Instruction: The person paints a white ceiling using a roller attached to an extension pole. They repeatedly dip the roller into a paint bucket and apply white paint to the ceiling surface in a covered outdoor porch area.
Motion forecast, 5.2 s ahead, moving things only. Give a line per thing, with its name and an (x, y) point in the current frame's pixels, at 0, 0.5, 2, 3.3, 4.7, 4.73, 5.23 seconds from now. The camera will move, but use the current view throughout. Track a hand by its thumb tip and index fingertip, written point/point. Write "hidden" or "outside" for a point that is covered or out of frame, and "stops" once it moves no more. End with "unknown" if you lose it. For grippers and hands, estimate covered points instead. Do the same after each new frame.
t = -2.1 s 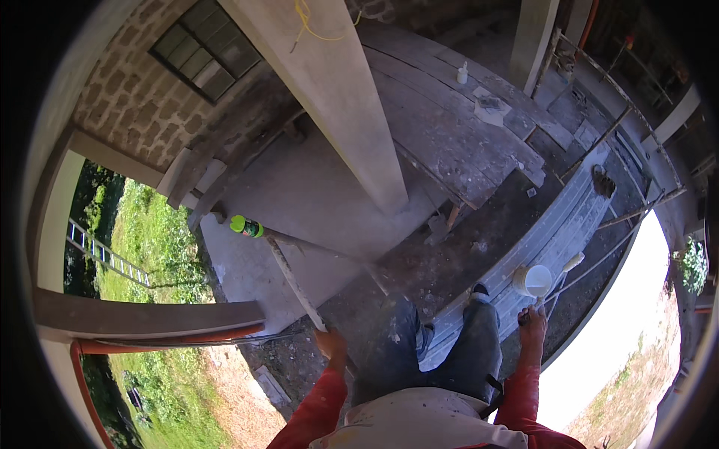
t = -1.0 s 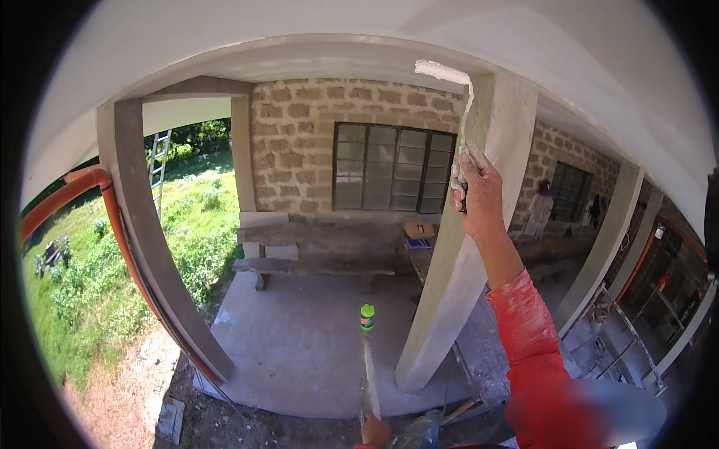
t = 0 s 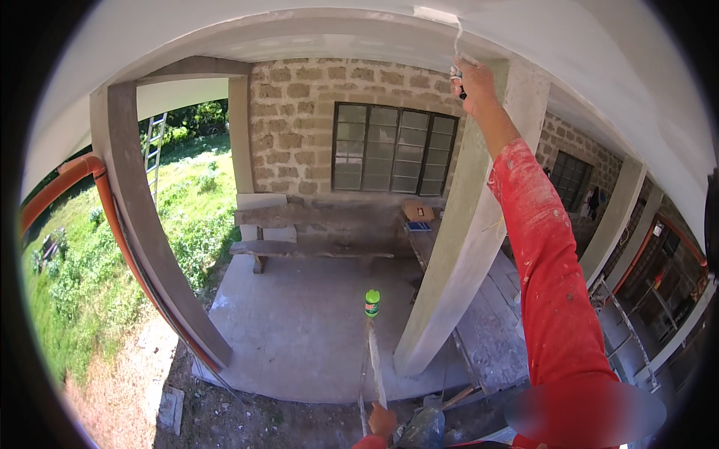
small paint roller: (457, 40) (518, 58) (445, 41) (565, 76) (446, 46) (446, 46) (472, 51)
right hand: (457, 58)/(452, 60) (520, 113)/(513, 95) (444, 55)/(443, 57) (573, 161)/(565, 127) (446, 59)/(447, 61) (445, 57)/(447, 60) (477, 73)/(473, 68)

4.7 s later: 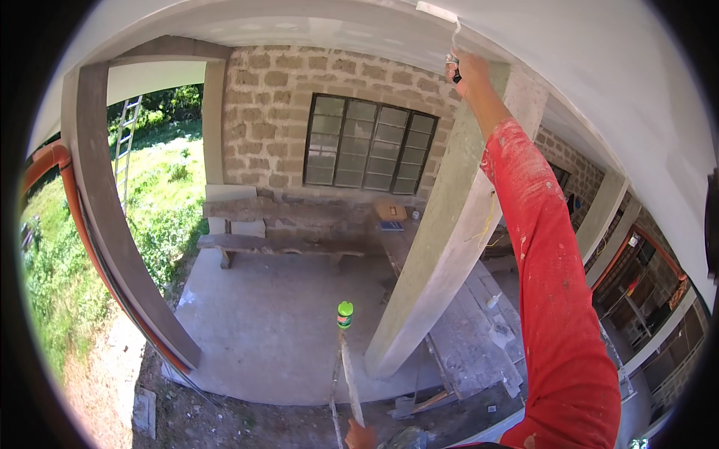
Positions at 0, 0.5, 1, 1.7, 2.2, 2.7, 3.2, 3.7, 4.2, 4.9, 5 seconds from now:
small paint roller: (455, 36) (491, 44) (612, 100) (627, 111) (505, 50) (457, 34) (495, 45) (612, 97) (671, 150) (487, 37) (477, 34)
left hand: (364, 418)/(359, 416) (363, 415)/(352, 409) (360, 414)/(344, 403) (357, 415)/(342, 403) (360, 419)/(344, 408) (362, 420)/(347, 411) (363, 417)/(350, 407) (363, 412)/(349, 401) (364, 413)/(349, 402) (367, 419)/(350, 410) (367, 420)/(350, 411)
right hand: (453, 48)/(453, 51) (493, 69)/(488, 63) (618, 185)/(605, 149) (627, 200)/(615, 161) (507, 76)/(500, 68) (457, 46)/(458, 49) (495, 74)/(488, 64) (616, 183)/(602, 144) (654, 265)/(649, 209) (486, 64)/(478, 58) (470, 56)/(463, 53)

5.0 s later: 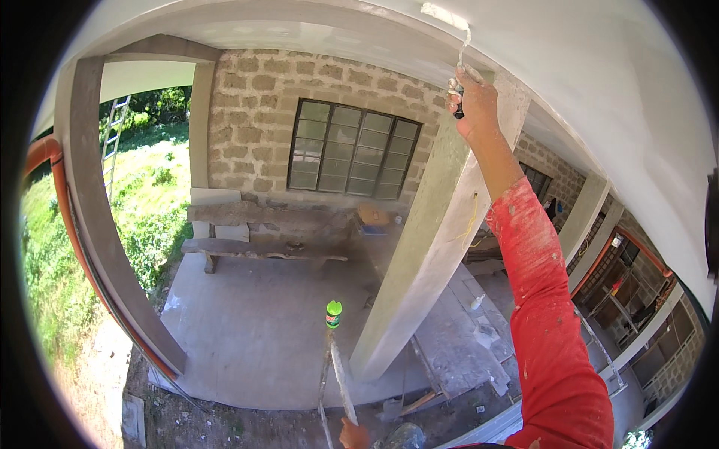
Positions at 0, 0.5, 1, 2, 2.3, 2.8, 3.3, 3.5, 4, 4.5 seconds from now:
small paint roller: (463, 51) (424, 38) (470, 51) (646, 155) (588, 107) (475, 55) (426, 39) (422, 39) (479, 51) (606, 116)
right hand: (455, 71)/(449, 69) (421, 49)/(420, 51) (473, 79)/(465, 69) (636, 267)/(624, 209) (591, 192)/(575, 153) (466, 77)/(459, 68) (422, 50)/(422, 52) (422, 48)/(422, 51) (481, 88)/(471, 75) (606, 219)/(590, 166)

